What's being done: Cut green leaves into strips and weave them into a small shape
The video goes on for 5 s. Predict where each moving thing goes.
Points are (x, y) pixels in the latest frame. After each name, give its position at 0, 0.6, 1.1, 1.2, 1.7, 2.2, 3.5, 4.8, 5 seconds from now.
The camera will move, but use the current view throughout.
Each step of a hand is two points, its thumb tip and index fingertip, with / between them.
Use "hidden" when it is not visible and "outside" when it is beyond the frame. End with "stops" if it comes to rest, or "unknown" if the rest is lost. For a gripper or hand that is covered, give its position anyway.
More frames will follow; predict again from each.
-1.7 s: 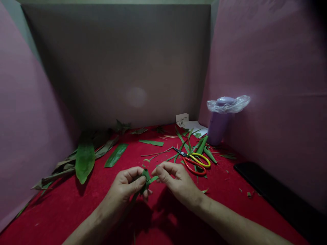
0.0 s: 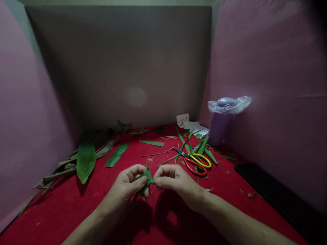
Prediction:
woven green leaf piece: (148, 177) (148, 177) (145, 175) (144, 173) (141, 169) (147, 176) (150, 182) (147, 175) (147, 174)
left hand: (150, 177)/(148, 178) (150, 177)/(148, 179) (148, 174)/(146, 175) (147, 172)/(145, 174) (142, 169)/(142, 171) (147, 179)/(145, 182) (150, 183)/(156, 184) (148, 174)/(147, 174) (147, 174)/(148, 174)
right hand: (155, 182)/(156, 185) (155, 182)/(156, 184) (154, 179)/(155, 181) (154, 178)/(155, 178) (160, 170)/(156, 169) (161, 166)/(161, 174) (157, 173)/(156, 179) (164, 174)/(156, 169) (159, 178)/(150, 176)

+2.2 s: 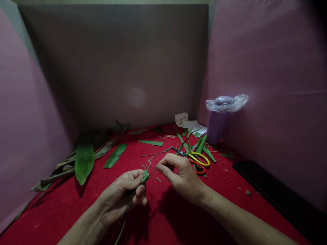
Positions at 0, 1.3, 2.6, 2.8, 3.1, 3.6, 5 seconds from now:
left hand: (146, 179)/(144, 182) (148, 183)/(154, 183) (147, 174)/(146, 174) (146, 174)/(147, 174) (145, 172)/(146, 171) (151, 179)/(152, 174) (150, 181)/(151, 178)
right hand: (159, 166)/(160, 173) (156, 172)/(155, 178) (162, 173)/(154, 168) (158, 178)/(148, 176) (158, 177)/(151, 175) (158, 178)/(152, 176) (149, 179)/(155, 188)

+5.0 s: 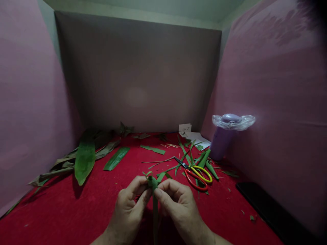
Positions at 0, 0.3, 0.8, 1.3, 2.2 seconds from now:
right hand: (155, 189)/(159, 199) (156, 187)/(159, 196) (152, 191)/(157, 199) (154, 190)/(158, 198) (165, 177)/(164, 186)

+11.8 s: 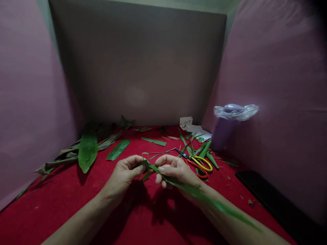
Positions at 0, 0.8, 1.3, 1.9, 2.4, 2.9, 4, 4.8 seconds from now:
woven green leaf piece: (147, 165) (148, 169) (148, 169) (149, 172) stops
left hand: (150, 166)/(147, 166) (148, 167)/(150, 167) (150, 169)/(149, 172) (152, 173)/(151, 172) (151, 171)/(150, 171) (151, 172)/(152, 172) stops
right hand: (160, 168)/(158, 164) (154, 171)/(155, 171) (155, 171)/(157, 172) (155, 173)/(156, 169) (156, 179)/(155, 173) (159, 174)/(157, 176) (159, 179)/(155, 176) (160, 177)/(155, 174)

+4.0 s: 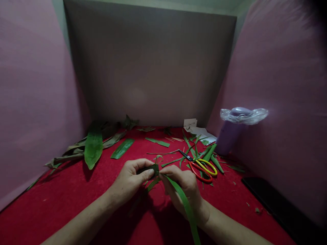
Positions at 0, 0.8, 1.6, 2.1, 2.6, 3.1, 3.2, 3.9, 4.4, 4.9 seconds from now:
woven green leaf piece: (155, 170) (155, 171) (155, 170) (152, 167) (153, 167) (154, 167) (154, 167) (155, 171) (157, 176) (157, 177)
narrow green leaf strip: hidden hidden hidden (153, 191) (160, 200) (151, 213) (149, 217) stops
left hand: (156, 172)/(158, 172) (156, 172)/(158, 173) (157, 173)/(158, 175) (154, 169)/(154, 172) (154, 170)/(154, 172) (155, 169)/(154, 173) (155, 170)/(154, 174) (156, 172)/(157, 175) (157, 178)/(157, 181) (157, 179)/(157, 181)
right hand: (164, 179)/(159, 176) (164, 178)/(160, 175) (165, 174)/(161, 172) (164, 179)/(161, 173) (166, 176)/(161, 172) (166, 174)/(160, 173) (165, 174)/(160, 175) (164, 172)/(162, 175) (162, 171)/(162, 175) (161, 172)/(164, 176)

